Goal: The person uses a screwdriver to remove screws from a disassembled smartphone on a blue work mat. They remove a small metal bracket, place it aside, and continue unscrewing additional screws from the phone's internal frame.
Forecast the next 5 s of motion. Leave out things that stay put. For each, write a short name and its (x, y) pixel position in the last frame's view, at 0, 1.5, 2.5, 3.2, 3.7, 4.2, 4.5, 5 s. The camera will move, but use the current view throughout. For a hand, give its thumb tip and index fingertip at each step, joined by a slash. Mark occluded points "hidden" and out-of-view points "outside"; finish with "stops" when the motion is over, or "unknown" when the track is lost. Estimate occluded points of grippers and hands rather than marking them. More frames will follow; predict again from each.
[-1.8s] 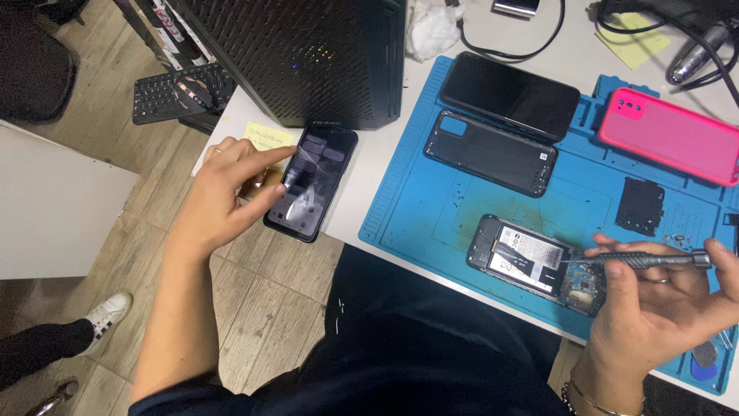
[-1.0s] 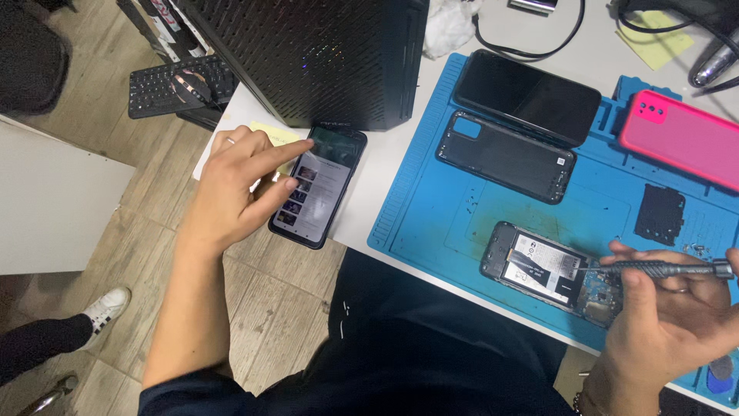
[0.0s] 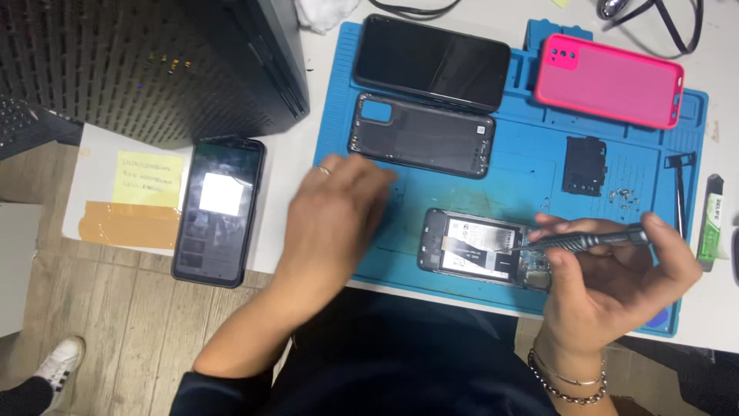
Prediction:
gray metal precision screwdriver: (580, 242) (628, 267) (623, 268) (624, 266) (618, 263) (514, 227) (481, 212) (469, 210)
left hand: (387, 199)/(398, 185) (434, 232)/(443, 232) (436, 237)/(444, 230) (440, 237)/(446, 235) (432, 239)/(443, 235) (435, 280)/(441, 198) (434, 278)/(434, 194) (434, 279)/(434, 192)
right hand: (548, 242)/(640, 220) (590, 270)/(704, 255) (584, 273)/(696, 255) (592, 273)/(699, 254) (587, 271)/(690, 251) (486, 237)/(559, 196) (456, 221)/(512, 179) (447, 218)/(496, 178)

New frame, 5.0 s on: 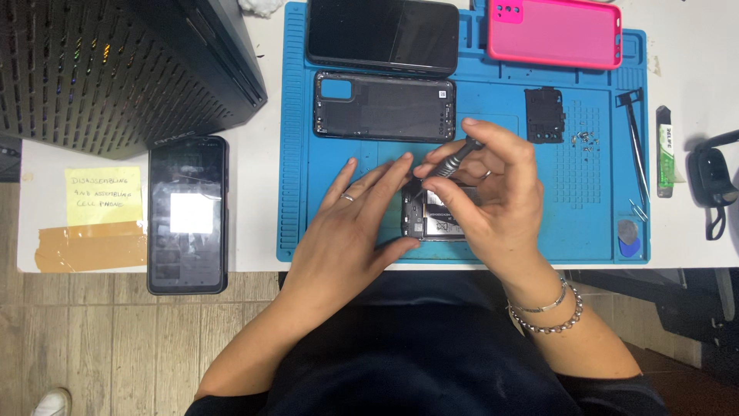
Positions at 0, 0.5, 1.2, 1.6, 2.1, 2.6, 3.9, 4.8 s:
gray metal precision screwdriver: (446, 168) (435, 181) (435, 182) (436, 182) (440, 184) (434, 187) (440, 189) (489, 173)
left hand: (422, 245)/(409, 157) (423, 245)/(399, 150) (425, 243)/(399, 148) (425, 245)/(396, 144) (428, 245)/(398, 145) (428, 245)/(396, 146) (419, 255)/(394, 146) (420, 253)/(389, 149)
right hand: (426, 180)/(466, 130) (451, 182)/(451, 145) (449, 186)/(449, 152) (446, 186)/(449, 155) (421, 197)/(455, 155) (445, 194)/(451, 164) (435, 205)/(465, 172) (462, 193)/(517, 140)

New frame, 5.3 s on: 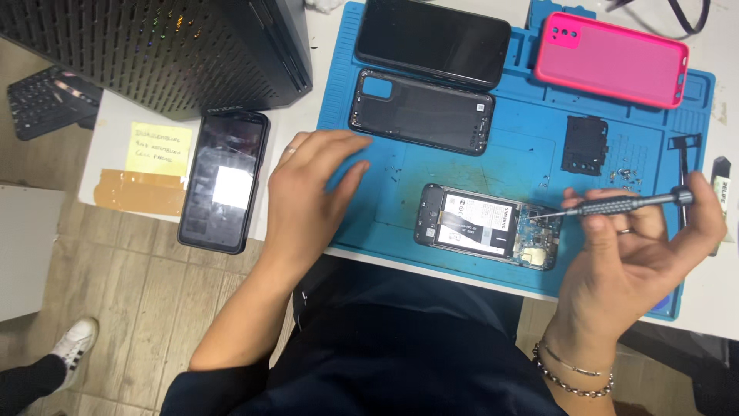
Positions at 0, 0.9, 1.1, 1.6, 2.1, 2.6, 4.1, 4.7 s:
left hand: (363, 159)/(366, 132) (423, 195)/(429, 199) (429, 229)/(433, 232) (425, 240)/(429, 237) (423, 239)/(427, 236) (426, 241)/(418, 243) (427, 239)/(424, 245) (426, 236)/(415, 242)
right hand: (595, 206)/(694, 182) (589, 221)/(691, 190) stops

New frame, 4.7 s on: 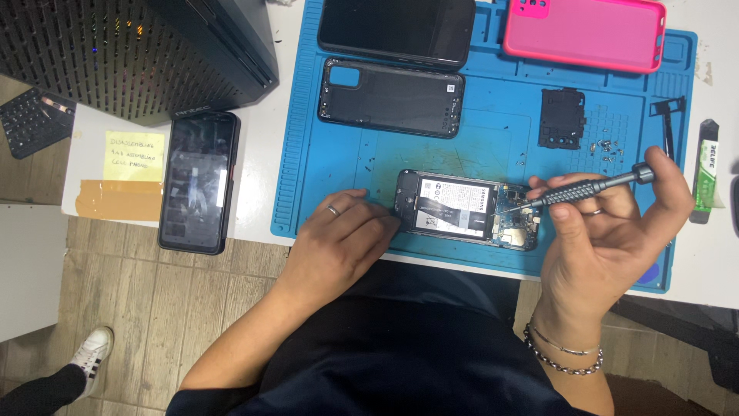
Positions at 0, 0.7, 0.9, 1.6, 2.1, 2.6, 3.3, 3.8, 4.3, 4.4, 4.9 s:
gray metal precision screwdriver: (577, 192) (577, 192) (578, 192) (577, 190) (558, 187) (459, 196) (415, 209) (393, 222) (395, 219) (401, 213) (387, 218)
left hand: (394, 224)/(385, 231) (394, 230)/(392, 231) (393, 229)/(390, 233) (388, 229)/(391, 226) (377, 233)/(384, 228) (397, 270)/(397, 236) (397, 271)/(397, 231) (396, 268)/(395, 231) stops
right hand: (557, 197)/(654, 157) (556, 197)/(657, 158) (556, 197)/(655, 158) (556, 196)/(655, 157) (544, 192)/(636, 151) (449, 209)/(502, 161) (413, 222)/(441, 178) (410, 233)/(406, 205) (403, 229)/(404, 203) (394, 228)/(421, 187) (398, 229)/(397, 200)

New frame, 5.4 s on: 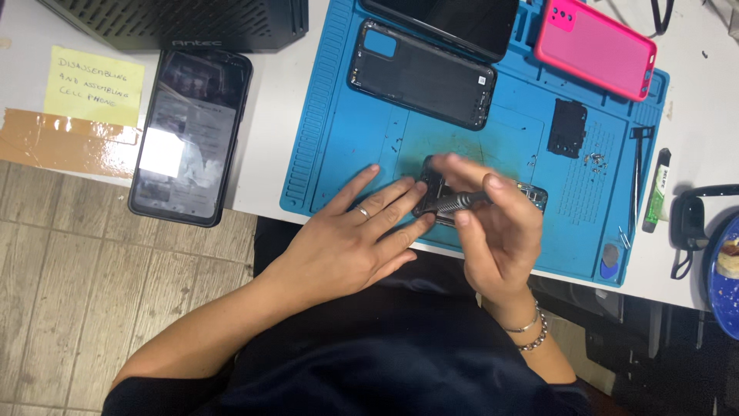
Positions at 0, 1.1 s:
gray metal precision screwdriver: (460, 201) (634, 212)
left hand: (417, 253)/(431, 214) (384, 160)/(389, 151)
right hand: (467, 217)/(493, 183) (630, 204)/(712, 200)

